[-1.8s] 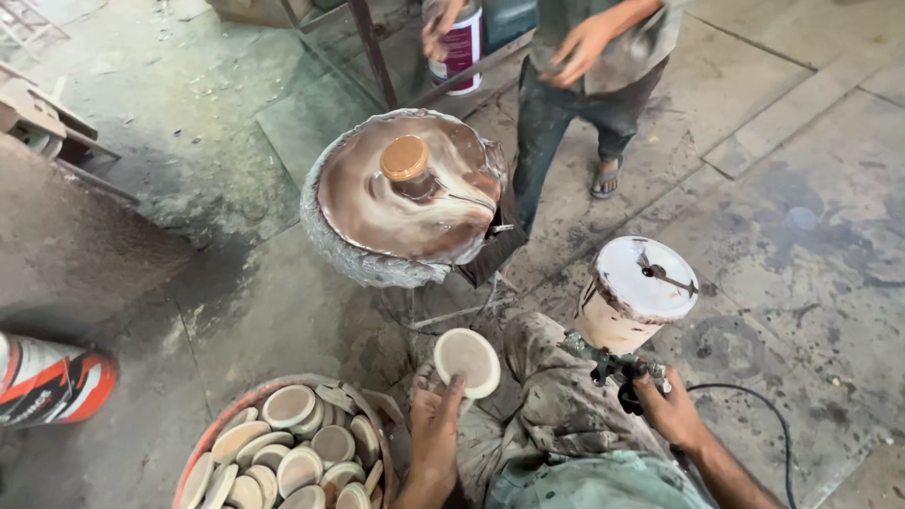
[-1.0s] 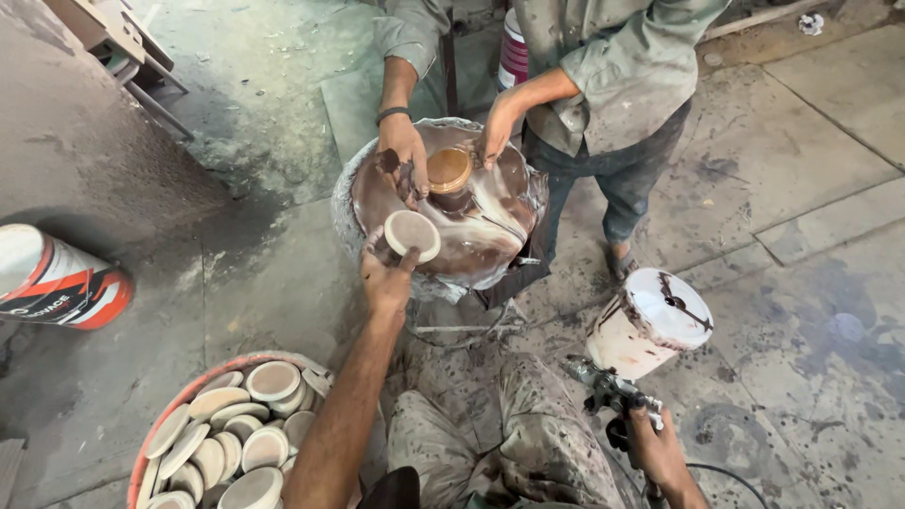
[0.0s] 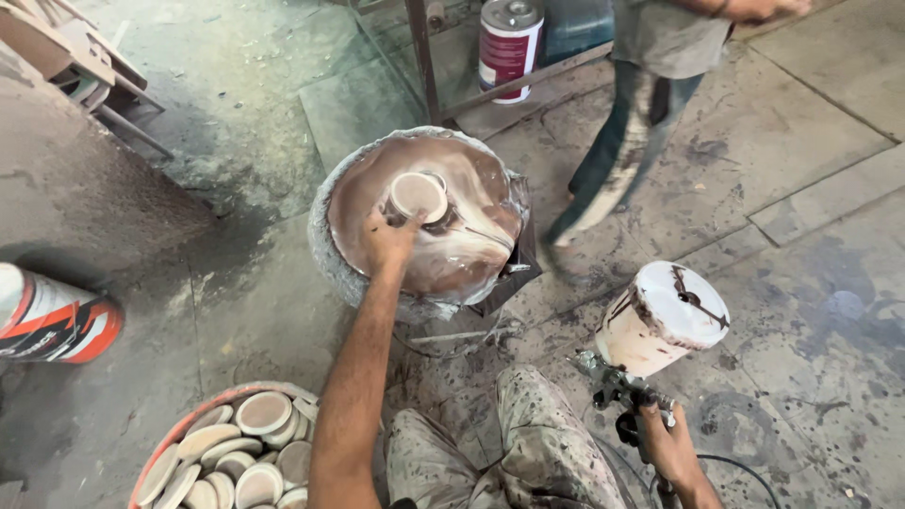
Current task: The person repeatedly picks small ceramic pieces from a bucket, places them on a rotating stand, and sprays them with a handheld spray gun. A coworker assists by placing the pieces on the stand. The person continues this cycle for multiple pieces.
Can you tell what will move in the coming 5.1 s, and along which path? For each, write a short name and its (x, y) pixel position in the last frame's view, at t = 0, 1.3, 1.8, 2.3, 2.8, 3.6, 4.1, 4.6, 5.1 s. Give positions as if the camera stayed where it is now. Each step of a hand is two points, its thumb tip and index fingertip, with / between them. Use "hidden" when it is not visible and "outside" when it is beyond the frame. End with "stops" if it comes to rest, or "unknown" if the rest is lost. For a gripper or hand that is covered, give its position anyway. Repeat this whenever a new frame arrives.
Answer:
spray gun with white cup: (651, 348) (709, 237) (675, 223) (654, 213) (655, 222) (643, 204) (627, 215) (658, 304) (589, 392)
round paint-coated turntable: (420, 219) (412, 224) (402, 222) (398, 225) (400, 226) (405, 232) stops
small ceramic disc: (419, 197) (386, 200) stops
left hand: (426, 215)/(390, 197) (417, 307)/(369, 292) (425, 316)/(381, 286) (445, 337)/(413, 288) (446, 346)/(437, 301) (501, 312)/(500, 271) (414, 410)/(405, 385) (264, 406)/(258, 382) (292, 402)/(268, 395)
right hand: (648, 400)/(646, 408) (695, 301)/(669, 306) (663, 282)/(636, 304) (640, 275)/(615, 286) (642, 298)/(638, 312) (650, 280)/(630, 291) (656, 265)/(649, 275) (647, 362)/(645, 365) (596, 434)/(593, 431)

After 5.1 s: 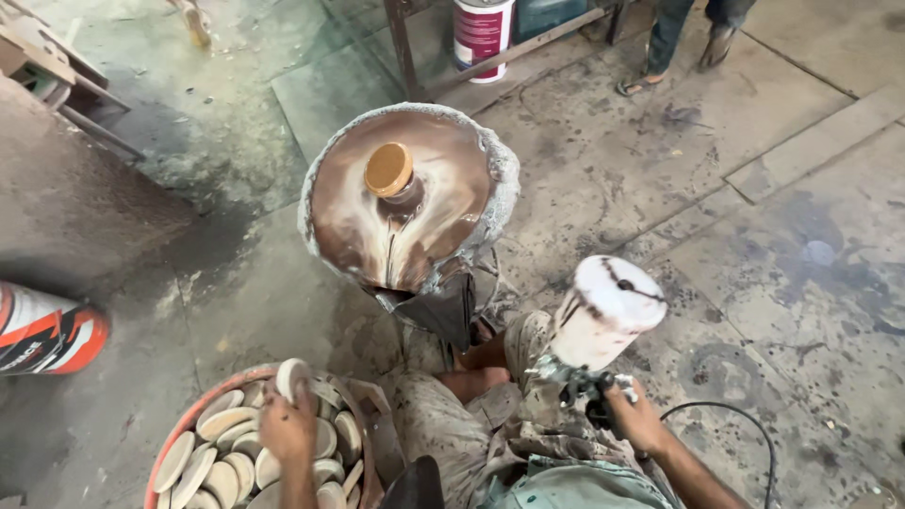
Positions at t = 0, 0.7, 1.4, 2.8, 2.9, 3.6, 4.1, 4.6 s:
spray gun with white cup: (594, 342) (557, 337) (613, 312) (626, 307) (632, 303) (713, 221) (716, 215) (714, 189)
small ceramic disc: (293, 382) (342, 351) (325, 241) (389, 174) (387, 178) (355, 160) stops
left hand: (306, 377)/(280, 373) (333, 344)/(326, 340) (331, 256)/(297, 245) (389, 191)/(372, 184) (384, 195)/(362, 193) (335, 251)/(316, 251) (425, 303)/(395, 278) (409, 285)/(364, 259)
right hand: (605, 379)/(601, 379) (572, 374)/(571, 370) (620, 359)/(619, 364) (633, 358)/(632, 365) (639, 352)/(637, 362) (720, 277)/(708, 297) (712, 267)/(695, 283) (704, 247)/(679, 267)

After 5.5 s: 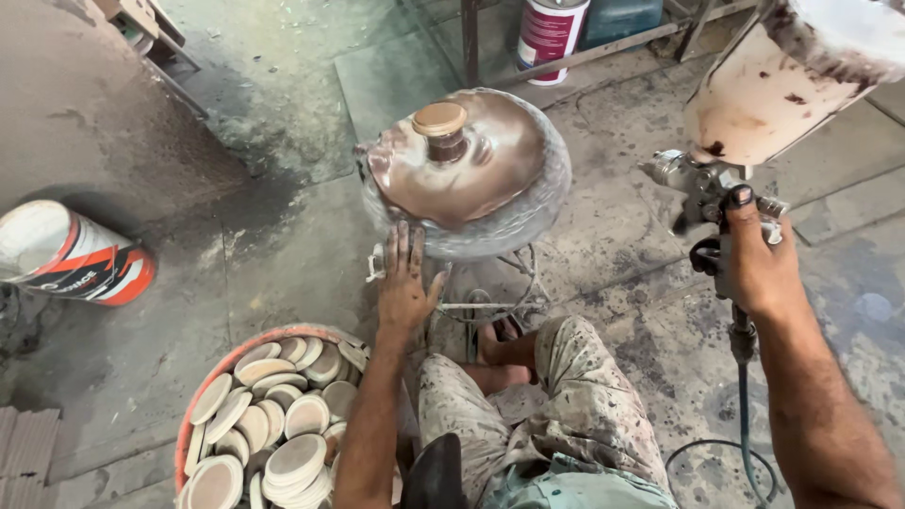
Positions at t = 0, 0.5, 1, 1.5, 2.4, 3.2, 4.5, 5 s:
spray gun with white cup: (752, 134) (713, 130) (691, 97) (690, 81) (671, 286) (588, 324) (658, 305) (677, 305)
small ceramic disc: hidden hidden hidden hidden hidden (414, 337) (362, 192) (409, 169)
left hand: (446, 276)/(419, 230) (495, 301)/(487, 257) (528, 307)/(513, 252) (500, 322)/(490, 278) (319, 399)/(312, 391) (400, 326)/(399, 323) (355, 215)/(331, 204) (397, 189)/(376, 181)
right hand: (740, 195)/(697, 219) (708, 194)/(682, 216) (709, 155)/(680, 178) (705, 149)/(688, 169) (670, 335)/(666, 344) (601, 366)/(596, 355) (659, 361)/(656, 368) (672, 360)/(662, 370)

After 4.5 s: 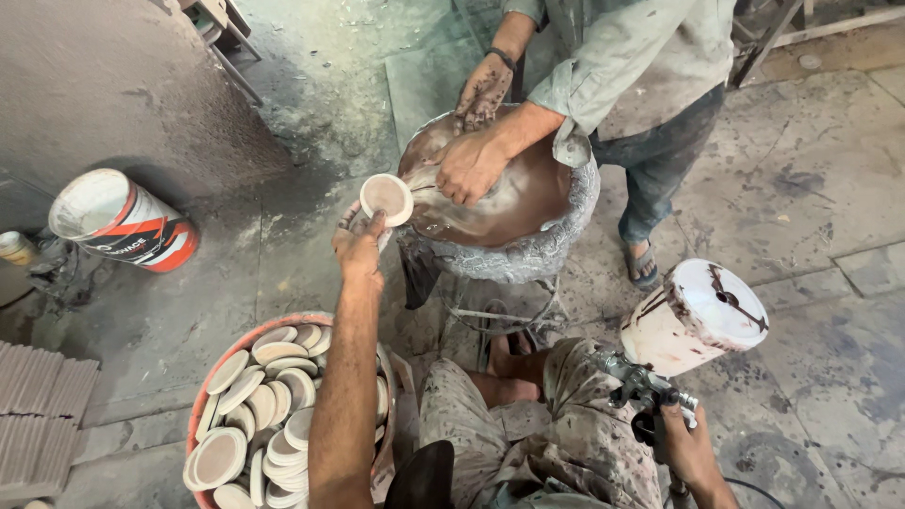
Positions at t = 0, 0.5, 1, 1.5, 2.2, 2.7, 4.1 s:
spray gun with white cup: (676, 342) (696, 344) (732, 335) (787, 235) (803, 288) (821, 303) (752, 141)
small ceramic disc: (386, 199) (431, 182) (465, 153) (468, 131) stops
left hand: (382, 216)/(361, 203) (424, 195)/(406, 185) (456, 161)/(435, 158) (507, 319)/(477, 273) (529, 301)/(528, 275) (477, 311)/(456, 273) (479, 303)/(477, 263)
right hand: (669, 400)/(666, 407) (683, 401)/(672, 409) (713, 392)/(706, 403) (768, 306)/(746, 324) (779, 346)/(751, 351) (790, 363)/(756, 362) (755, 206)/(714, 215)

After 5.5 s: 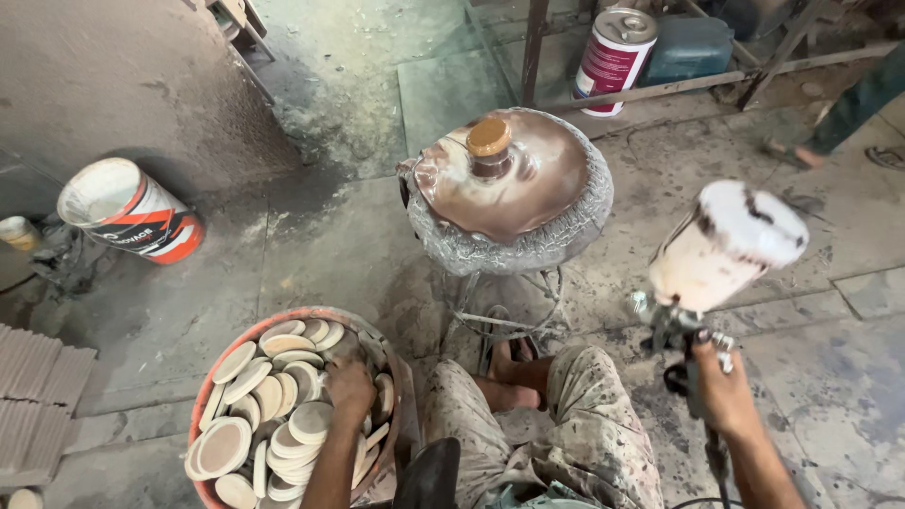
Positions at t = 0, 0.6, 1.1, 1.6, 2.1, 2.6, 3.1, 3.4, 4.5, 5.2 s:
spray gun with white cup: (704, 280) (635, 384) (651, 376) (682, 369) (686, 372) (694, 373) (707, 375) (767, 327) (801, 269) (852, 310)
small ceramic disc: hidden (411, 343) (485, 319) (446, 213) (436, 190) (464, 159) (511, 126) (532, 141) stops
left hand: (367, 372)/(359, 364) (390, 331)/(379, 323) (455, 309)/(444, 292) (411, 224)/(398, 219) (411, 206)/(390, 194) (430, 185)/(419, 173) (481, 149)/(466, 142) (445, 190)/(421, 178) (520, 297)/(514, 273) (493, 314)/(478, 269)
right hand: (703, 340)/(689, 349) (637, 421)/(632, 415) (643, 418)/(642, 408) (670, 423)/(668, 426) (676, 427)/(675, 428) (684, 424)/(678, 430) (694, 426)/(693, 434) (741, 388)/(724, 388) (785, 330)/(748, 337) (819, 368)/(766, 362)

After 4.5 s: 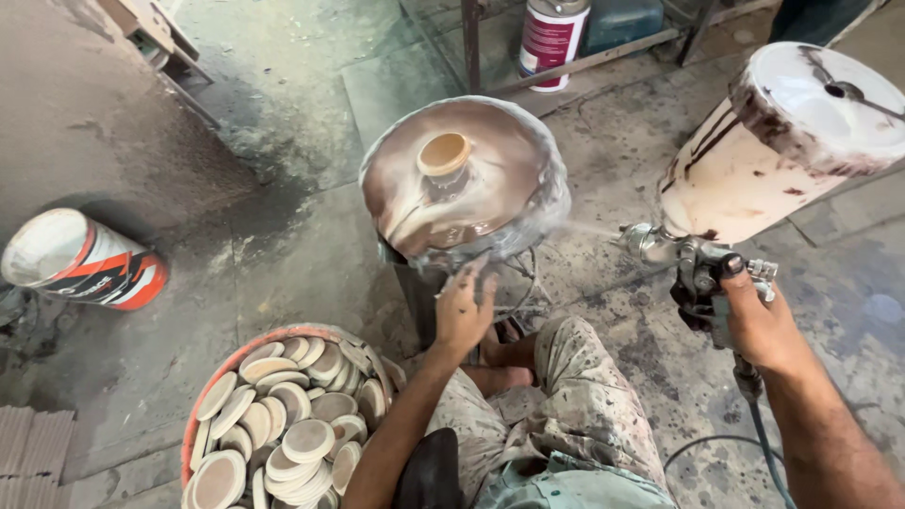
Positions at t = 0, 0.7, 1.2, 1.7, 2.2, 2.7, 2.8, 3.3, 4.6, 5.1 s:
spray gun with white cup: (742, 205) (793, 236) (774, 168) (728, 105) (698, 60) (651, 234) (622, 273) (586, 333) stops
small ceramic disc: hidden hidden hidden hidden hidden hidden hidden (280, 403) (317, 313) (328, 285)
left hand: (490, 279)/(480, 256) (468, 300)/(444, 258) (461, 284)/(450, 234) (476, 296)/(471, 247) (499, 298)/(491, 246) (428, 355)/(408, 318) (409, 371)/(385, 342) (307, 405)/(270, 392) (306, 331)/(295, 322) (322, 307)/(315, 303)
right hand: (736, 265)/(706, 278) (771, 295)/(725, 299) (749, 232)/(719, 247) (727, 166)/(699, 193) (706, 118)/(685, 141) (637, 294)/(637, 287) (622, 333)/(621, 327) (585, 374)/(593, 386) (584, 372)/(594, 384) (587, 372)/(591, 362)

